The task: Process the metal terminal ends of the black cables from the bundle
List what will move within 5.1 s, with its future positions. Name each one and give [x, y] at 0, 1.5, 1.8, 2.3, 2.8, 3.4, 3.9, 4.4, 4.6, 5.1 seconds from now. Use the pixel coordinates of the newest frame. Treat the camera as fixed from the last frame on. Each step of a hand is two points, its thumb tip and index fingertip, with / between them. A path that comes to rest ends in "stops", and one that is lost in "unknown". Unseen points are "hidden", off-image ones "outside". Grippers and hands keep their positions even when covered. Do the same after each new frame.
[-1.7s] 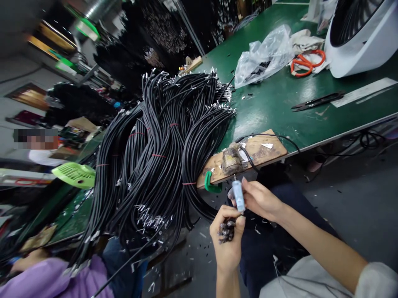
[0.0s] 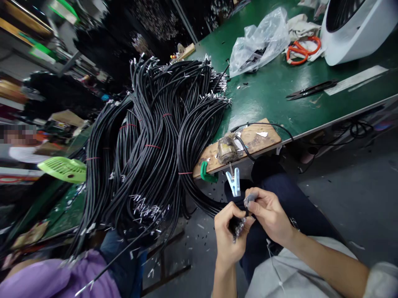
left hand: [252, 217]/[244, 227] [235, 219]/[239, 222] [237, 218]/[241, 225] [235, 210]/[234, 213] [236, 203]/[235, 205] [241, 210]/[244, 211] [244, 211]/[244, 207] [240, 208]/[246, 222] [240, 208]/[246, 224] [245, 205]/[249, 224]
right hand: [247, 201]/[251, 207] [240, 206]/[227, 207] [240, 219]/[246, 230] [230, 167]/[228, 183] [235, 169]/[226, 184] [254, 175]/[250, 181] [244, 196]/[247, 206] [246, 196]/[243, 202] [254, 199]/[248, 185] [249, 205]/[245, 196]

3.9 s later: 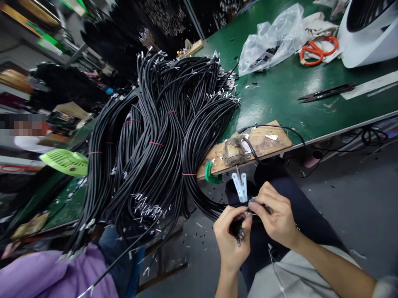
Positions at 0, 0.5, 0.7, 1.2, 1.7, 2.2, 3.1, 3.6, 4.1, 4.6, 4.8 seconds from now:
left hand: [249, 217]/[249, 213] [245, 214]/[251, 229] [246, 214]/[251, 231] [251, 211]/[254, 231] [251, 219]/[254, 229] [249, 216]/[252, 220] [247, 218]/[248, 221] [243, 203]/[247, 210] [242, 207]/[248, 212] [252, 216]/[253, 216] [249, 218]/[249, 219]
right hand: [250, 202]/[253, 212] [253, 202]/[249, 208] [262, 206]/[255, 190] [256, 213]/[251, 202] [253, 210]/[258, 212] [256, 214]/[259, 198] [246, 173]/[242, 188] [239, 173]/[235, 185] [254, 171]/[244, 184] [252, 220]/[250, 216] [246, 205]/[250, 214]

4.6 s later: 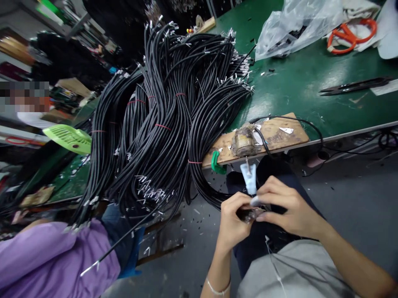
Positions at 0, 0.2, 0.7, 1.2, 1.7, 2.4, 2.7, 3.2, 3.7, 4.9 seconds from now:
left hand: [257, 209]/[258, 209] [254, 211]/[254, 212] [249, 210]/[253, 221] [257, 213]/[252, 226] [253, 204]/[248, 215] [249, 205]/[251, 220] [256, 217]/[257, 223] [243, 201]/[245, 204] [248, 195]/[250, 209] [248, 208]/[249, 211]
right hand: [258, 213]/[256, 209] [253, 198]/[256, 207] [257, 201]/[255, 203] [256, 201]/[257, 207] [269, 208]/[271, 208] [256, 204]/[254, 211] [261, 206]/[264, 224] [252, 165]/[242, 180] [255, 163]/[244, 181] [256, 198]/[252, 194]

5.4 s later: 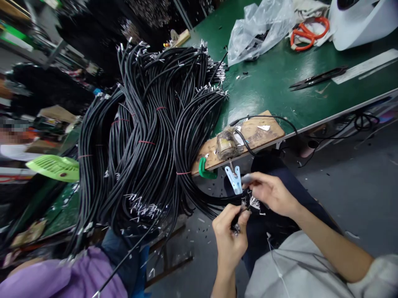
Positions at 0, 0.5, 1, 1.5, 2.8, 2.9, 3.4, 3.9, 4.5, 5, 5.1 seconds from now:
left hand: [245, 211]/[248, 215] [243, 210]/[245, 215] [240, 207]/[244, 214] [247, 208]/[245, 214] [246, 207]/[246, 205] [244, 206]/[245, 206] [241, 204]/[246, 218] [250, 206]/[244, 217] [248, 205]/[247, 208] [246, 203]/[246, 206] [244, 202]/[245, 206]
right hand: [247, 193]/[243, 186] [246, 199]/[246, 202] [248, 204]/[248, 196] [241, 189]/[253, 198] [243, 192]/[249, 204] [246, 191]/[248, 204] [247, 187]/[247, 200] [245, 195]/[250, 201] [252, 183]/[256, 185] [256, 197]/[252, 196] [258, 195]/[257, 196]

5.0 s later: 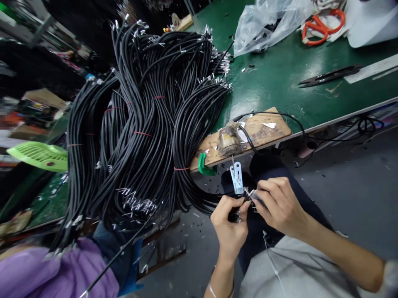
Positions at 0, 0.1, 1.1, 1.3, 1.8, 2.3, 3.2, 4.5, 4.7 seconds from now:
left hand: [246, 202]/[247, 206] [245, 202]/[245, 206] [245, 199]/[251, 205] [246, 202]/[248, 201] [248, 201]/[250, 202] [242, 202]/[246, 211] [233, 208]/[229, 209] [219, 217]/[237, 188] [250, 222]/[248, 209]
right hand: [258, 197]/[254, 196] [260, 195]/[258, 196] [251, 192]/[254, 186] [255, 186]/[258, 176] [254, 189]/[251, 181] [247, 198]/[251, 207] [243, 162]/[224, 179] [232, 217]/[230, 217] [240, 208]/[238, 216]

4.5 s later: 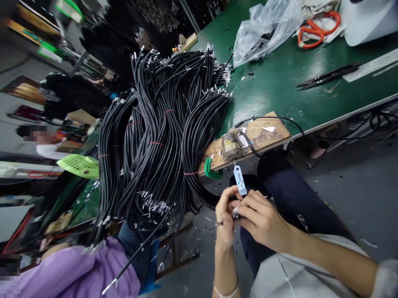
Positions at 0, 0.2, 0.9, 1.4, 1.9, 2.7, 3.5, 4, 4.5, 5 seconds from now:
left hand: [223, 216]/[241, 189] [254, 222]/[253, 210] [239, 213]/[243, 232] [250, 208]/[247, 213] [241, 204]/[238, 211] [252, 209]/[253, 213] [248, 206]/[249, 207] [242, 205]/[246, 224] [247, 207]/[251, 216] [249, 207]/[247, 214]
right hand: [237, 217]/[235, 217] [243, 209]/[242, 216] [248, 206]/[240, 207] [248, 207]/[253, 206] [237, 167]/[235, 183] [249, 218]/[246, 213] [250, 193]/[251, 204] [247, 206]/[246, 203] [248, 202]/[252, 202] [255, 178]/[259, 181]

